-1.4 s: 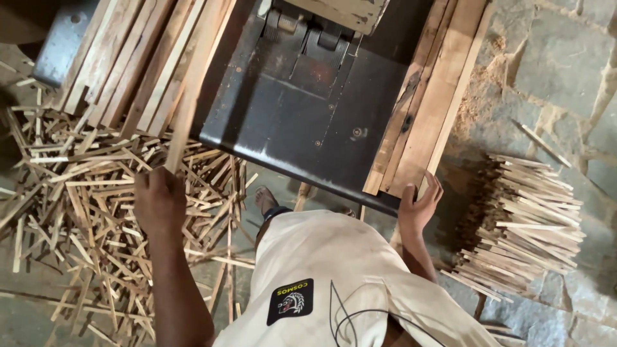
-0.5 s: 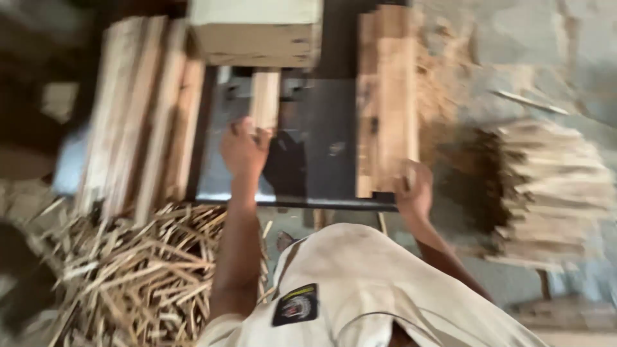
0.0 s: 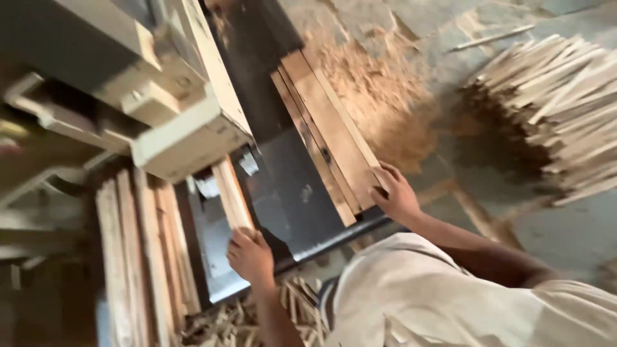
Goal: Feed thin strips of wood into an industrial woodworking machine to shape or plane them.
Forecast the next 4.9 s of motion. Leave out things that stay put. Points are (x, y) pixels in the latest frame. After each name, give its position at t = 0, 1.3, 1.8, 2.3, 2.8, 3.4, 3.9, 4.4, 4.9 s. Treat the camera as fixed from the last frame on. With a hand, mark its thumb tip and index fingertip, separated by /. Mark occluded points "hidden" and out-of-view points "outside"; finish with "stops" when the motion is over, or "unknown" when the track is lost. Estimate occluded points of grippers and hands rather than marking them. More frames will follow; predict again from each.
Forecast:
thin wooden strip: (227, 193) (283, 132) (261, 197) (157, 272) (154, 243) hidden hidden hidden hidden
narrow wooden slat: (237, 191) (305, 138) (343, 132) (345, 128) (342, 127) (342, 127) (341, 121) (335, 107) (348, 110)
thin wooden strip: hidden hidden hidden (198, 230) (198, 230) (198, 230) (231, 256) (84, 313) (116, 266)
left hand: (254, 231)/(232, 228) (342, 214)/(311, 205) (304, 305)/(288, 304) (200, 339)/outside (174, 283)/(159, 287) (241, 250)/(217, 251) (276, 288)/(271, 288) (169, 343)/(159, 343) (141, 293)/(133, 290)
right hand: (370, 188)/(374, 165) (352, 143)/(357, 123) (353, 155)/(362, 120) (362, 149)/(359, 130) (357, 153)/(358, 128) (359, 151)/(355, 129) (359, 146)/(354, 125) (353, 146)/(349, 121) (372, 146)/(370, 120)

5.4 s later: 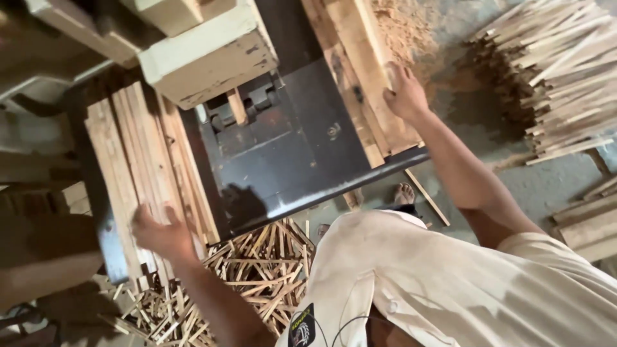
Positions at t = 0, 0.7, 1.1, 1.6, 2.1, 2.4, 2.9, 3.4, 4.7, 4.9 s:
thin wooden strip: (237, 107) (223, 121) (231, 146) (242, 202) (154, 231) (118, 212) (114, 198) (114, 198) hidden hidden
thin wooden strip: hidden hidden hidden hidden hidden (125, 189) (125, 189) (125, 189) (321, 116) (343, 54)
narrow wooden slat: hidden hidden hidden hidden hidden (139, 182) (139, 182) (139, 182) (336, 115) (358, 64)
left hand: (168, 202)/(147, 201) (244, 148)/(226, 141) (257, 194)/(245, 193) (279, 280)/(258, 285) (207, 296)/(194, 300) (145, 272)/(134, 275) (168, 201)/(118, 198) (156, 199)/(106, 204) (336, 207)/(307, 198) (352, 135)/(325, 130)
right hand: (386, 90)/(390, 62) (368, 85)/(366, 57) (369, 88)/(366, 60) (364, 83)/(361, 56) (364, 83)/(364, 57) (368, 86)/(368, 60) (373, 90)/(374, 63) (369, 90)/(368, 63) (381, 89)/(388, 67) (379, 86)/(389, 65)

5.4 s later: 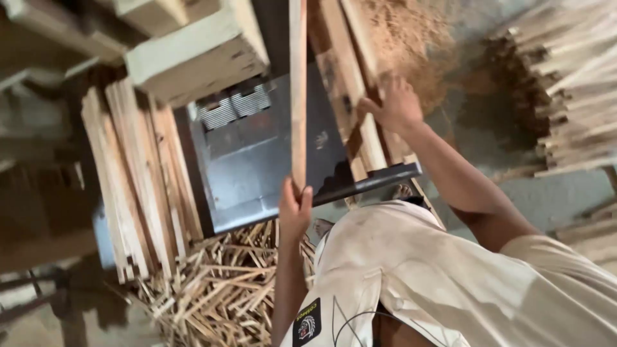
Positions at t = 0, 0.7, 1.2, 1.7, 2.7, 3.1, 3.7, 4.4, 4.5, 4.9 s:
thin wooden strip: (298, 96) (136, 188) (147, 156) hidden hidden hidden hidden hidden hidden hidden
wide knotted plank: hidden hidden (246, 114) (246, 114) (258, 144) (257, 154) (287, 206) (306, 100) (313, 77) (348, 79)
thin wooden strip: hidden hidden (224, 116) (224, 116) (230, 146) (226, 155) (252, 212) (323, 81) (337, 58) (266, 110)
left hand: (309, 188)/(295, 174) (179, 247)/(168, 248) (145, 203)/(116, 201) (261, 146)/(229, 138) (279, 213)/(242, 215) (269, 218)/(270, 222) (307, 282)/(303, 280) (322, 163)/(307, 169) (335, 134)/(317, 142) (297, 202)/(282, 197)
right hand: (362, 102)/(395, 69) (368, 102)/(391, 63) (372, 102)/(396, 65) (370, 94)/(392, 58) (355, 102)/(375, 63) (355, 104)/(373, 66) (373, 109)/(392, 72) (370, 94)/(384, 68) (371, 90)/(384, 66) (367, 96)/(386, 63)

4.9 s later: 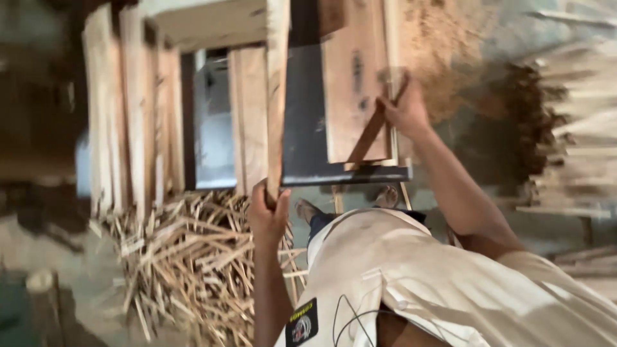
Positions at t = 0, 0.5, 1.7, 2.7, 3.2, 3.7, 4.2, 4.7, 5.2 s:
wide knotted plank: (357, 77) (357, 77) (357, 77) (357, 77) (357, 77) (357, 77) (357, 77) (354, 73) (370, 46)
thin wooden strip: (277, 92) (136, 119) (151, 123) hidden hidden hidden hidden hidden hidden
medium-width pale plank: (255, 120) (255, 120) (264, 159) (325, 79) (324, 80) (324, 80) (324, 80) (310, 72) (323, 48)
thin wooden strip: (236, 120) (236, 120) (239, 171) (370, 71) (265, 85) (130, 144) (117, 122) stops
stack of wooden boards: (393, 92) (393, 92) (393, 92) (393, 92) (393, 92) (393, 92) (393, 92) (392, 73) (419, 26)
left hand: (287, 191)/(274, 183) (150, 189)/(140, 181) (268, 247)/(254, 235) (334, 152)/(318, 143) (255, 186)/(255, 180) (137, 178)/(124, 181) (136, 152)/(113, 150) (352, 148)/(313, 115) (369, 130)/(331, 91)
right hand: (379, 99)/(406, 70) (390, 102)/(415, 69) (394, 102)/(420, 71) (397, 109)/(428, 74) (395, 100)/(423, 69) (391, 104)/(416, 72) (391, 111)/(417, 80) (373, 125)/(399, 83) (382, 110)/(400, 68)

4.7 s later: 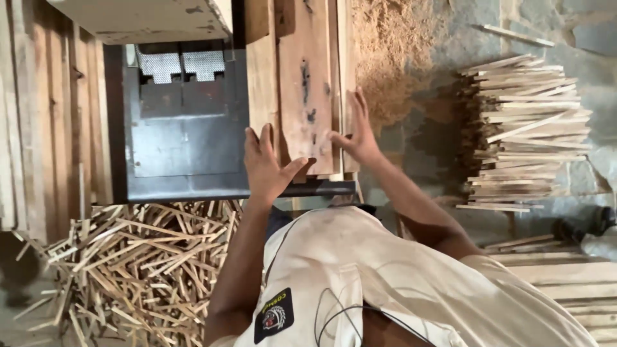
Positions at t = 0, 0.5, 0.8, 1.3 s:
wide knotted plank: (305, 82) (320, 52) outside outside
medium-width pale plank: (261, 77) (274, 52) outside outside
stack of wooden boards: (338, 87) (362, 42) outside outside
left hand: (305, 159)/(263, 125) (322, 140)/(281, 100) (317, 63)/(279, 22) outside
right hand: (327, 134)/(352, 91) (335, 119)/(352, 76) (332, 46)/(348, 2) outside

